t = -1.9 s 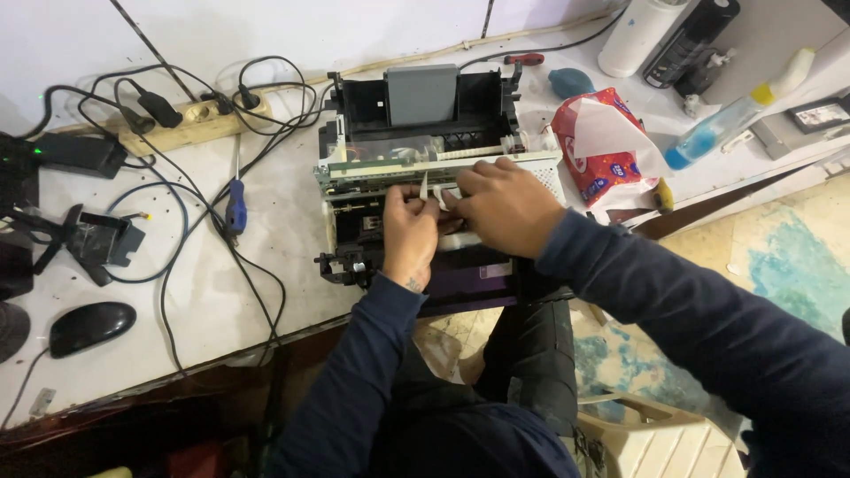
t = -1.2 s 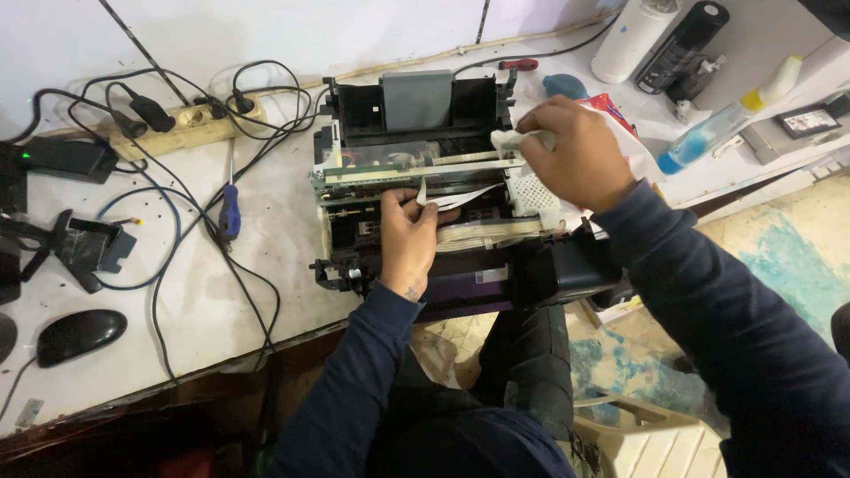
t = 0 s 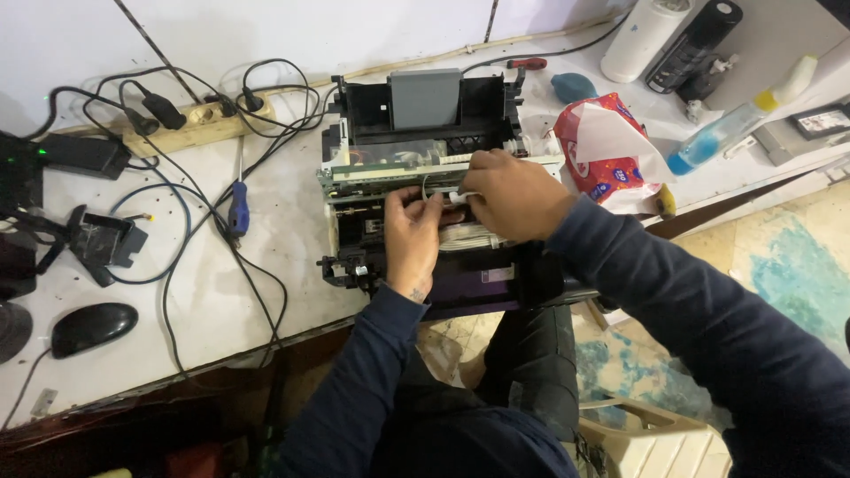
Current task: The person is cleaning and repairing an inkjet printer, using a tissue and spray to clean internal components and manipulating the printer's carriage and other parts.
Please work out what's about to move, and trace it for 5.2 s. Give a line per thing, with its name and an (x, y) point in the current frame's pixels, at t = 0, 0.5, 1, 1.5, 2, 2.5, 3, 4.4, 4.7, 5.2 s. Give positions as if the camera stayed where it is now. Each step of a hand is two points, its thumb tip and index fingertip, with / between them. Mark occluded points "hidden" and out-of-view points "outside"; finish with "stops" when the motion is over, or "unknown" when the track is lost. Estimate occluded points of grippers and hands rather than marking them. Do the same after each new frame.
crumpled white tissue: (453, 197) (504, 295) (227, 269) (337, 218) (336, 223) (335, 236) (332, 239) (431, 345) (326, 293) (345, 200)
thin white ribbon cable: (442, 197) (460, 200) stops
left hand: (438, 194)/(422, 191) (470, 310)/(464, 253) (200, 262)/(184, 265) (317, 207)/(328, 224) (340, 215)/(330, 221) (333, 236)/(333, 234) (326, 245)/(333, 239) (416, 346)/(413, 326) (314, 293)/(308, 275) (339, 191)/(332, 192)
right hand: (475, 202)/(471, 193) (509, 294)/(509, 266) (472, 386)/(460, 371) (466, 372)/(459, 368) (468, 364)/(460, 360) (468, 361)/(460, 360) (467, 361)/(459, 359) (446, 356)/(441, 364) (446, 355)/(433, 342) (445, 370)/(437, 362)

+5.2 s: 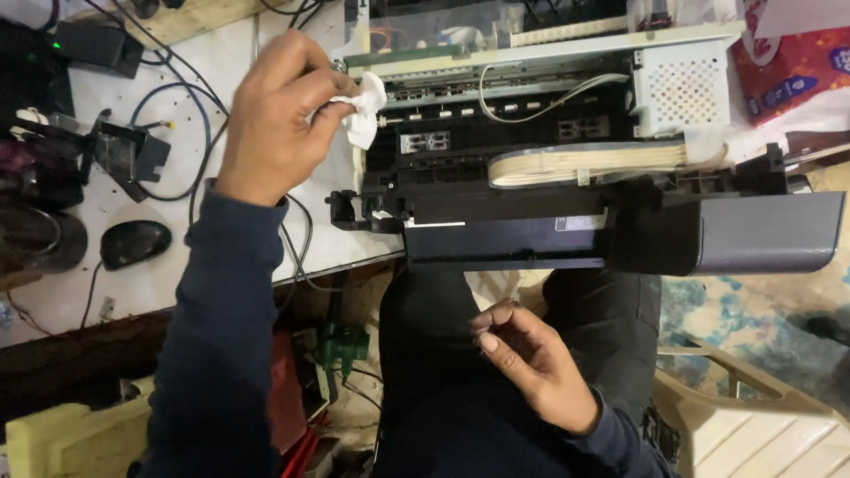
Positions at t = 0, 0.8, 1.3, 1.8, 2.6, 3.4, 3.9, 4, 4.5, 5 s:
crumpled white tissue: (363, 109) (353, 103) (351, 103) (300, 154) (457, 307) (418, 130) (432, 118) (449, 115) (441, 124) (436, 122)
left hand: (354, 94)/(341, 97) (339, 87)/(324, 71) (336, 84)/(326, 69) (287, 147)/(274, 140) (443, 366)/(449, 320) (389, 239)/(359, 197) (377, 223)/(369, 197) (378, 223)/(370, 198) (376, 222)/(367, 193) (372, 219)/(366, 195)
right hand: (487, 342)/(479, 328) (480, 337)/(473, 326) (475, 341)/(470, 328) (475, 347)/(468, 332) (468, 329)/(453, 277) (446, 120)/(444, 132) (433, 129)/(436, 113) (468, 113)/(448, 105) (448, 120)/(454, 117) (463, 114)/(464, 123)

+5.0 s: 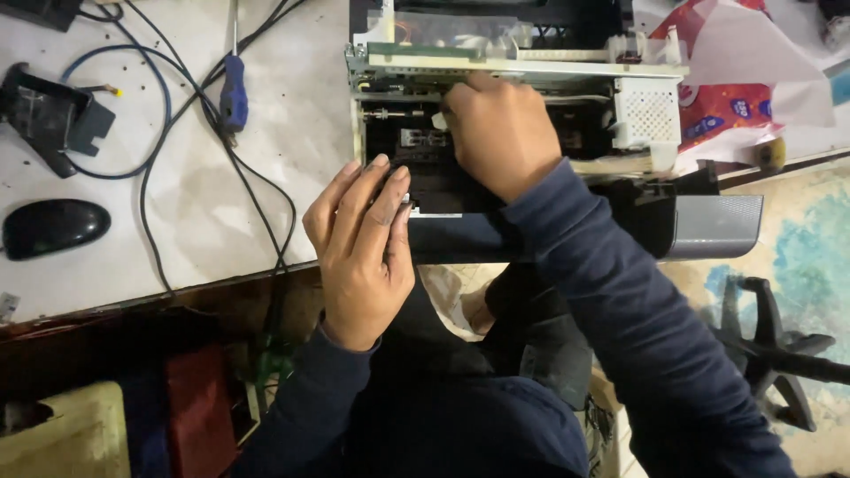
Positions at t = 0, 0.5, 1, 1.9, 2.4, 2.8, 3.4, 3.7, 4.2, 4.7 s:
crumpled white tissue: (440, 119) (435, 124) (473, 119) (596, 102) (424, 117) (422, 119) (419, 119) (415, 115) (417, 126) (437, 116)
right hand: (467, 114)/(466, 123) (458, 126)/(456, 128) (438, 124)/(436, 131) (595, 142)/(640, 104) (449, 115)/(445, 120) (452, 117)/(442, 121) (448, 120)/(441, 130) (441, 118)/(431, 121) (451, 119)/(444, 126) (471, 106)/(467, 126)

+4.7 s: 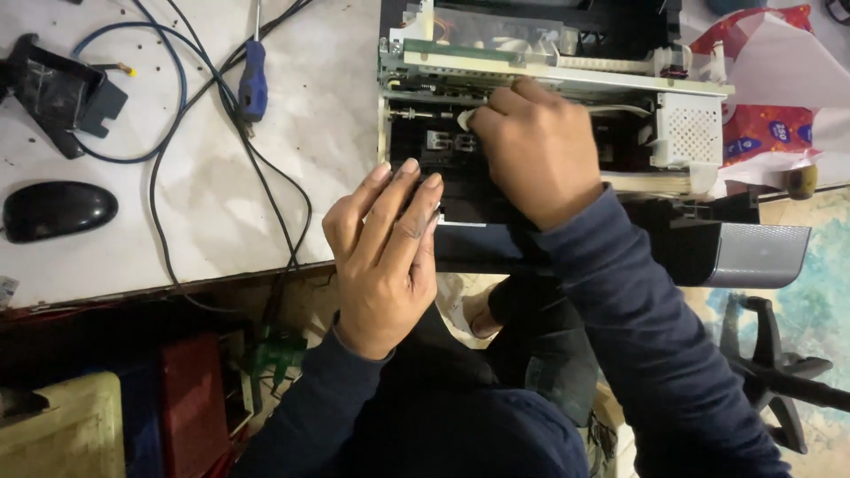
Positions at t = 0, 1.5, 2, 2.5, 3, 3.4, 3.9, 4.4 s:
crumpled white tissue: (466, 119) (477, 123) (500, 96) (510, 123) (497, 128) (495, 126) (499, 126) (580, 99)
right hand: (503, 112)/(497, 133) (517, 132)/(511, 135) (523, 95)/(517, 114) (526, 125)/(519, 131) (538, 133)/(526, 138) (535, 137)/(525, 138) (535, 145)/(513, 141) (604, 108)/(604, 91)

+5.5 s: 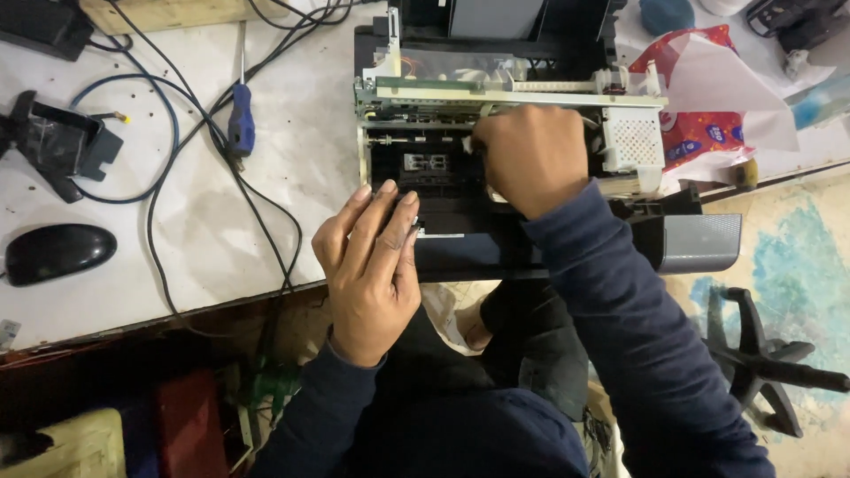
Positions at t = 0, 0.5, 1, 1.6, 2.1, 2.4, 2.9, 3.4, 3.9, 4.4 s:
crumpled white tissue: (469, 143) (469, 145) (567, 142) (559, 329) (541, 338) (551, 340) (572, 372) hidden hidden hidden
left hand: (410, 226)/(413, 196) (410, 226)/(416, 196) (411, 226)/(418, 199) (415, 233)/(420, 203) (439, 252)/(430, 206) (596, 401)/(594, 321) (596, 404)/(613, 354) (576, 391)/(599, 362) (527, 385)/(549, 360) (564, 406)/(585, 370)
right hand: (508, 140)/(494, 151) (513, 160)/(499, 152) (560, 178)/(570, 160) (571, 345)/(574, 333) (552, 357)/(555, 354) (562, 358)/(560, 351) (570, 350)/(575, 352) (576, 351)/(564, 347) (529, 362)/(514, 359) (555, 393)/(562, 392)

